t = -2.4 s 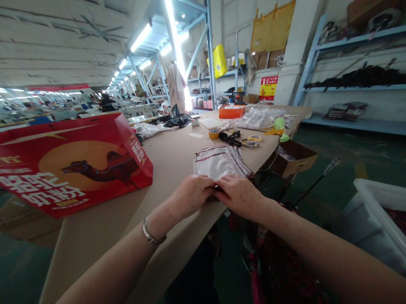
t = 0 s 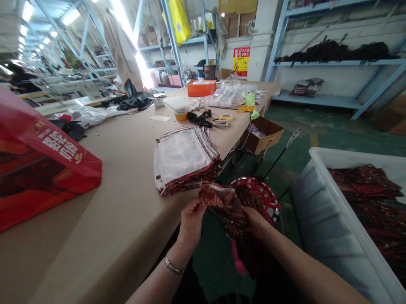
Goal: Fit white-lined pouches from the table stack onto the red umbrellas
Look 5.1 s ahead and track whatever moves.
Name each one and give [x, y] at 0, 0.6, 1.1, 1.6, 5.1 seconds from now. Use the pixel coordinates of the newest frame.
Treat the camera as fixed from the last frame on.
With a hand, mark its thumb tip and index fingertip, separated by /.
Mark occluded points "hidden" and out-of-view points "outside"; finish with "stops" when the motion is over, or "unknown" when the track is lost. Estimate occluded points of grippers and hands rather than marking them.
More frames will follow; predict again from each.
white-lined red patterned pouch: [225, 208] [259, 151] [254, 234] [253, 251] [253, 251]
white-lined red patterned pouch: [182, 156] [182, 156] [182, 156] [177, 153] [257, 158]
left hand: [209, 205]/[210, 207] [190, 192]/[196, 186] [174, 183]/[178, 182] [169, 173]/[172, 179] [162, 165]/[167, 154]
right hand: [239, 209]/[236, 213] [271, 163]/[260, 158] [259, 213]/[261, 212] [183, 174]/[181, 170] [259, 155]/[246, 153]

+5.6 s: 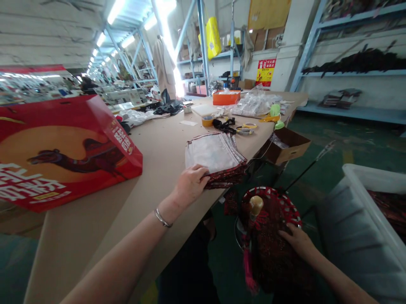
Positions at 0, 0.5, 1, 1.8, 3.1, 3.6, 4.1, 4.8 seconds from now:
white-lined red patterned pouch: [277, 241] [287, 260] stops
white-lined red patterned pouch: [213, 153] [213, 151] [208, 151] [200, 151] [296, 239] [255, 221] [260, 194] [290, 138]
left hand: [208, 177]/[211, 176] [204, 170]/[205, 172] [197, 165]/[201, 166] [199, 165]/[196, 170] [258, 205]/[250, 208] [247, 216]/[245, 222] unknown
right hand: [279, 230]/[280, 229] [247, 181]/[239, 174] [223, 157]/[224, 159] [215, 158]/[215, 161] [301, 209]/[278, 218] unknown

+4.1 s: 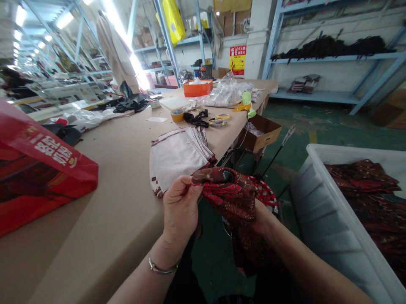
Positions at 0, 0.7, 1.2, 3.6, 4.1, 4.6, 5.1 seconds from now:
white-lined red patterned pouch: [228, 193] [236, 131] [247, 208] hidden hidden hidden hidden
right hand: [235, 199]/[229, 199] [257, 147]/[243, 142] [253, 212]/[255, 211] unknown

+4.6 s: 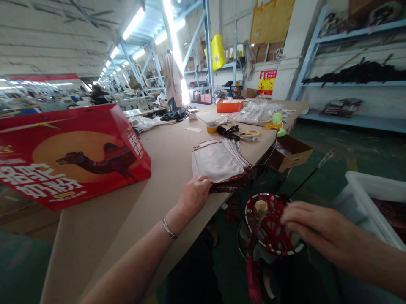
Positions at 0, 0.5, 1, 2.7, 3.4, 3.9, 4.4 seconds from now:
white-lined red patterned pouch: [218, 162] [213, 160] [210, 175] [264, 210] [251, 211] [292, 167] [278, 232]
left hand: [212, 184]/[213, 188] [203, 181]/[201, 187] [197, 187]/[196, 185] [247, 201]/[248, 201] [248, 211]/[249, 207] [213, 158]/[214, 157] [213, 177]/[212, 179]

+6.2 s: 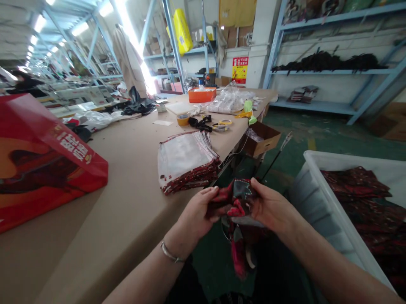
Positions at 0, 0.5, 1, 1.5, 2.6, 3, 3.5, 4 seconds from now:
white-lined red patterned pouch: [235, 199] [230, 219] [228, 192] [220, 199] [240, 225] stops
white-lined red patterned pouch: [185, 156] [185, 156] [185, 156] [185, 156] [184, 153] [179, 149] [177, 153] [167, 172]
left hand: [222, 192]/[218, 197] [226, 212]/[224, 214] [212, 192]/[212, 187] [210, 200]/[212, 196] [180, 176]/[181, 178] [172, 169]/[174, 173] [156, 169]/[162, 171] [149, 171]/[147, 169]

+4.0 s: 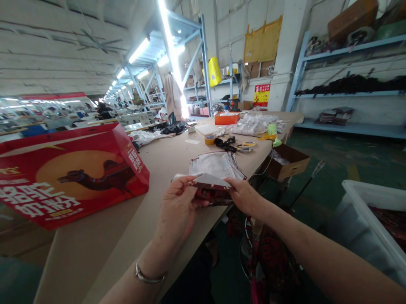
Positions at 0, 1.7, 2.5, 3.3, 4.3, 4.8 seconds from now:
white-lined red patterned pouch: [208, 186] [249, 222] hidden [276, 245] stops
white-lined red patterned pouch: [214, 165] [214, 165] [214, 165] [214, 167] [269, 292] [258, 233]
left hand: [201, 184]/[197, 182] [243, 220]/[243, 218] [208, 190]/[211, 189] [209, 181]/[211, 184] unknown
right hand: [229, 189]/[219, 186] [263, 230]/[257, 233] unknown

